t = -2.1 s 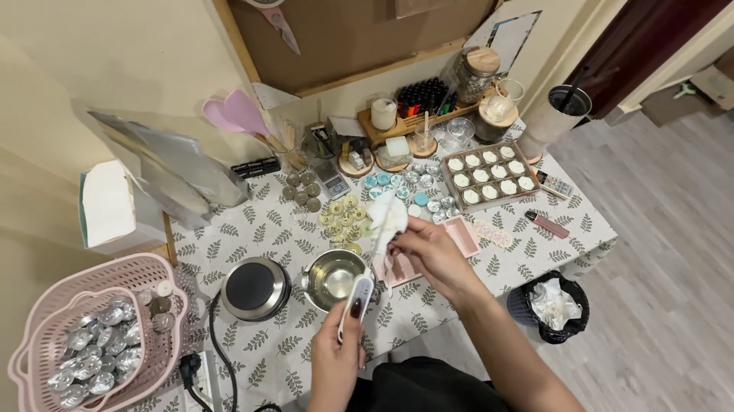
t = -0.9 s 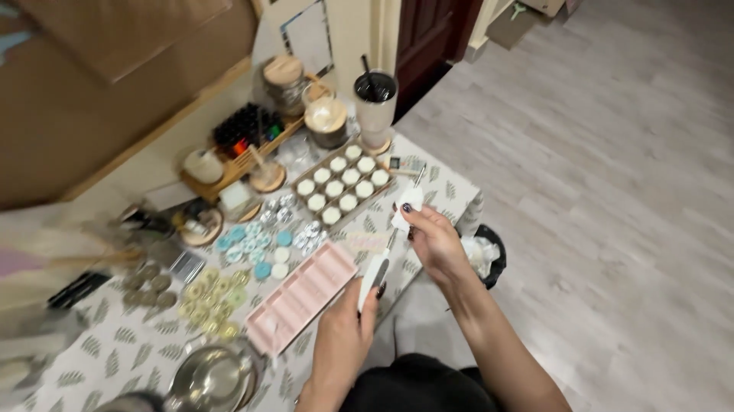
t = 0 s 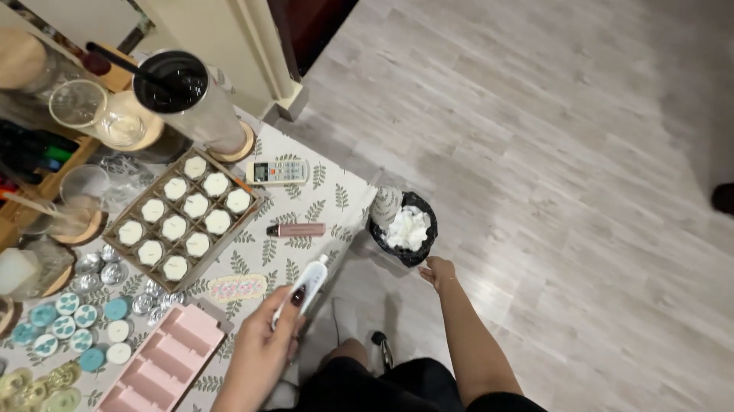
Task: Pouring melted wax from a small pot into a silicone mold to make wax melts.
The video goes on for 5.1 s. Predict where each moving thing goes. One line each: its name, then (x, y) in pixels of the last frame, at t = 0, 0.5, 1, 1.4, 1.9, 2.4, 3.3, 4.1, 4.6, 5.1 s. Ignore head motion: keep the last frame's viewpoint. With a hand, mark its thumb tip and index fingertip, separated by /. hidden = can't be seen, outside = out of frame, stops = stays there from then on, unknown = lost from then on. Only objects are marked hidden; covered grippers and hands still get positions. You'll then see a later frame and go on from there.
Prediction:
white digital probe thermometer: (317, 270) (284, 301) outside outside (202, 408) (182, 376) (78, 175) outside outside (96, 398)
small white plastic spoon: outside outside outside outside outside (109, 393) hidden hidden hidden hidden
left hand: (299, 310)/(305, 295) (269, 341)/(289, 335) outside outside outside outside outside outside outside outside
right hand: (426, 257)/(425, 258) (339, 324)/(337, 294) outside outside outside (163, 395)/(176, 396) (84, 191)/(81, 168) outside outside/(96, 411) (100, 393)/(107, 388)

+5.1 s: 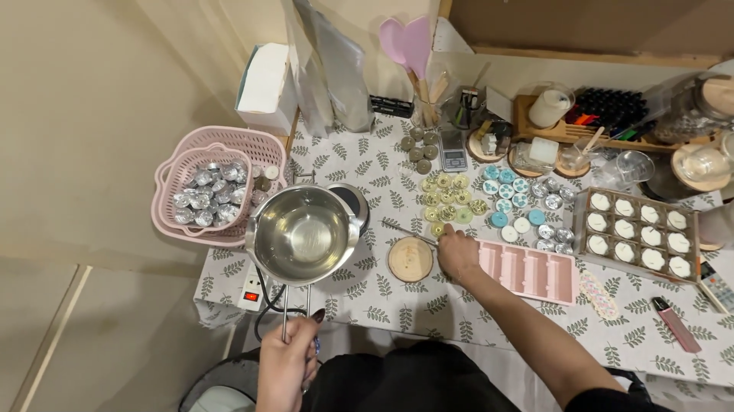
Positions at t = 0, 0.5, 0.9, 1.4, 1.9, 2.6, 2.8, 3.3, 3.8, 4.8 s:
white digital probe thermometer: (440, 246) (505, 228) (546, 279) (541, 285) (480, 289) (614, 295) (625, 292) (638, 290) stops
small steel melting pot: (302, 233) (351, 242) (407, 262) (416, 263) (423, 260) stops
left hand: (315, 321)/(317, 336) (352, 322)/(352, 338) (391, 319)/(384, 335) (392, 315)/(383, 328) (461, 280)/(463, 259) (491, 238)/(503, 236) (502, 233)/(511, 232) (507, 236)/(516, 236) (516, 237)/(521, 237) (520, 238)/(519, 232)
right hand: (447, 248)/(448, 249) (486, 230)/(484, 227) (537, 264)/(530, 268) (528, 277)/(525, 275) (472, 265)/(464, 260) (630, 308)/(606, 282) (645, 304)/(620, 278) (657, 303)/(631, 278) (658, 304)/(634, 280) (655, 294)/(612, 277)

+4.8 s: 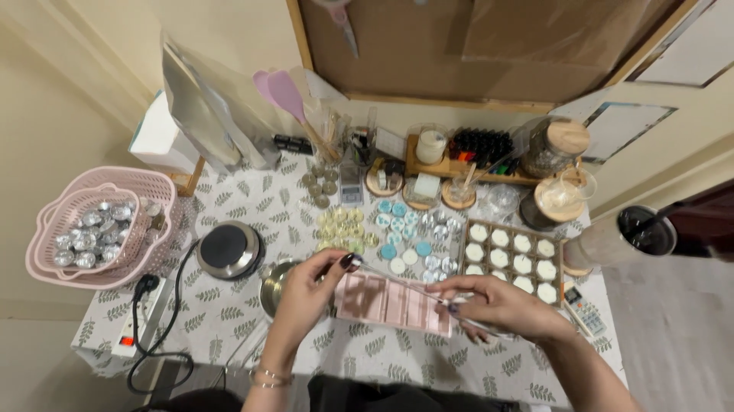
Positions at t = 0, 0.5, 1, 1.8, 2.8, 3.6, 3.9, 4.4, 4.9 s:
white digital probe thermometer: (455, 309) (433, 182) (401, 70) (407, 8) (367, 39) hidden hidden hidden hidden
small steel melting pot: (281, 290) (281, 290) (281, 290) (281, 290) (281, 290) (283, 285) (289, 276) (295, 272) (301, 272)
small white plastic spoon: hidden hidden hidden hidden (421, 296) (430, 315) (404, 341) (411, 349) (408, 356)
left hand: (345, 263)/(352, 257) (317, 228)/(329, 231) (356, 199)/(365, 196) (341, 228)/(313, 192) (256, 304)/(245, 291) (266, 337)/(265, 347) (277, 328)/(268, 343) (287, 327)/(278, 344) (292, 328)/(279, 344)
right hand: (458, 309)/(434, 295) (452, 182)/(436, 148) (410, 50)/(394, 50) outside (360, 119)/(353, 125) (442, 322)/(439, 320) (423, 329)/(418, 327) (429, 337)/(423, 335) (424, 344)/(416, 341)

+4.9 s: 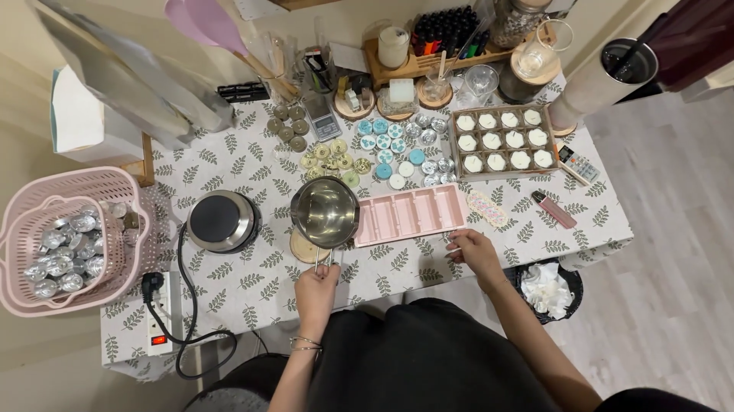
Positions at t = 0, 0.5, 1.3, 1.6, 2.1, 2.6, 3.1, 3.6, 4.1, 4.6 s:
small steel melting pot: (325, 212) (333, 210) (332, 212) (329, 210) (332, 209) (328, 208) (330, 206) (359, 203) stops
small white plastic spoon: (452, 252) (455, 258) (454, 260) (452, 260) (449, 259) (451, 263) stops
left hand: (335, 267)/(328, 286) (338, 266)/(332, 282) (338, 267)/(334, 282) (337, 265)/(333, 279) (339, 264)/(331, 280) (336, 264)/(332, 278) (336, 264)/(335, 280) (353, 260)/(344, 276) (352, 260)/(344, 270) (352, 259)/(344, 269)
right hand: (459, 239)/(450, 239) (460, 245)/(452, 244) (458, 246)/(452, 246) (457, 245)/(451, 246) (454, 245)/(447, 246) (456, 248)/(448, 249) (458, 253)/(451, 253) (460, 259)/(453, 259) (462, 258)/(455, 258) (456, 256)/(450, 253)

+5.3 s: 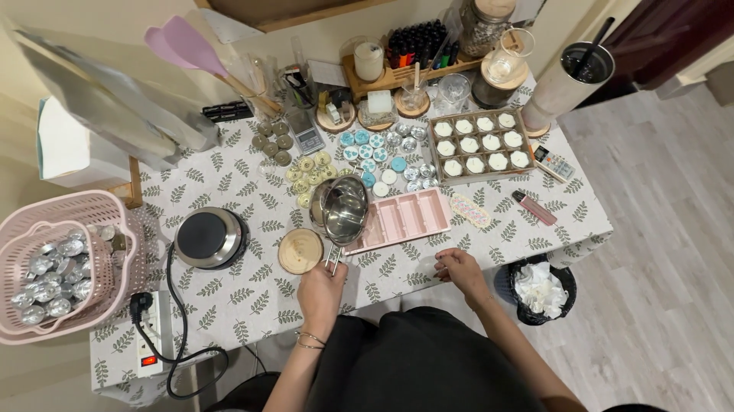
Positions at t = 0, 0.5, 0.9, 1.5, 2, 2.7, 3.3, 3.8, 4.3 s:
small steel melting pot: (341, 209) (343, 208) (346, 208) (339, 204) (360, 199) (370, 201) (374, 201) (377, 203) (383, 198)
left hand: (343, 265)/(335, 275) (345, 264)/(338, 273) (346, 264)/(337, 274) (344, 261)/(337, 278) (356, 255)/(346, 266) (356, 255)/(347, 263) stops

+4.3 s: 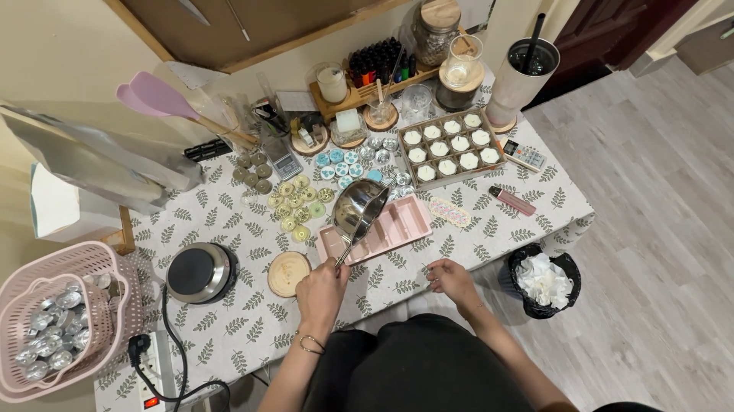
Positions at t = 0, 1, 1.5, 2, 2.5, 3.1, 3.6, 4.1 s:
small white plastic spoon: (432, 282) (427, 273) (427, 276) (426, 266) (433, 248) (451, 225) (291, 88) hidden
left hand: (345, 265)/(335, 273) (344, 264)/(335, 271) (343, 265)/(334, 274) (342, 263)/(333, 271) (343, 262)/(334, 270) (346, 263)/(336, 273) (354, 265)/(347, 271) (357, 262)/(356, 267)
right hand: (436, 269)/(429, 269) (429, 260)/(423, 260) (430, 263)/(424, 263) (429, 253)/(423, 253) (439, 237)/(432, 234) (454, 210)/(450, 209) (295, 92)/(293, 88) (170, 91)/(159, 62)

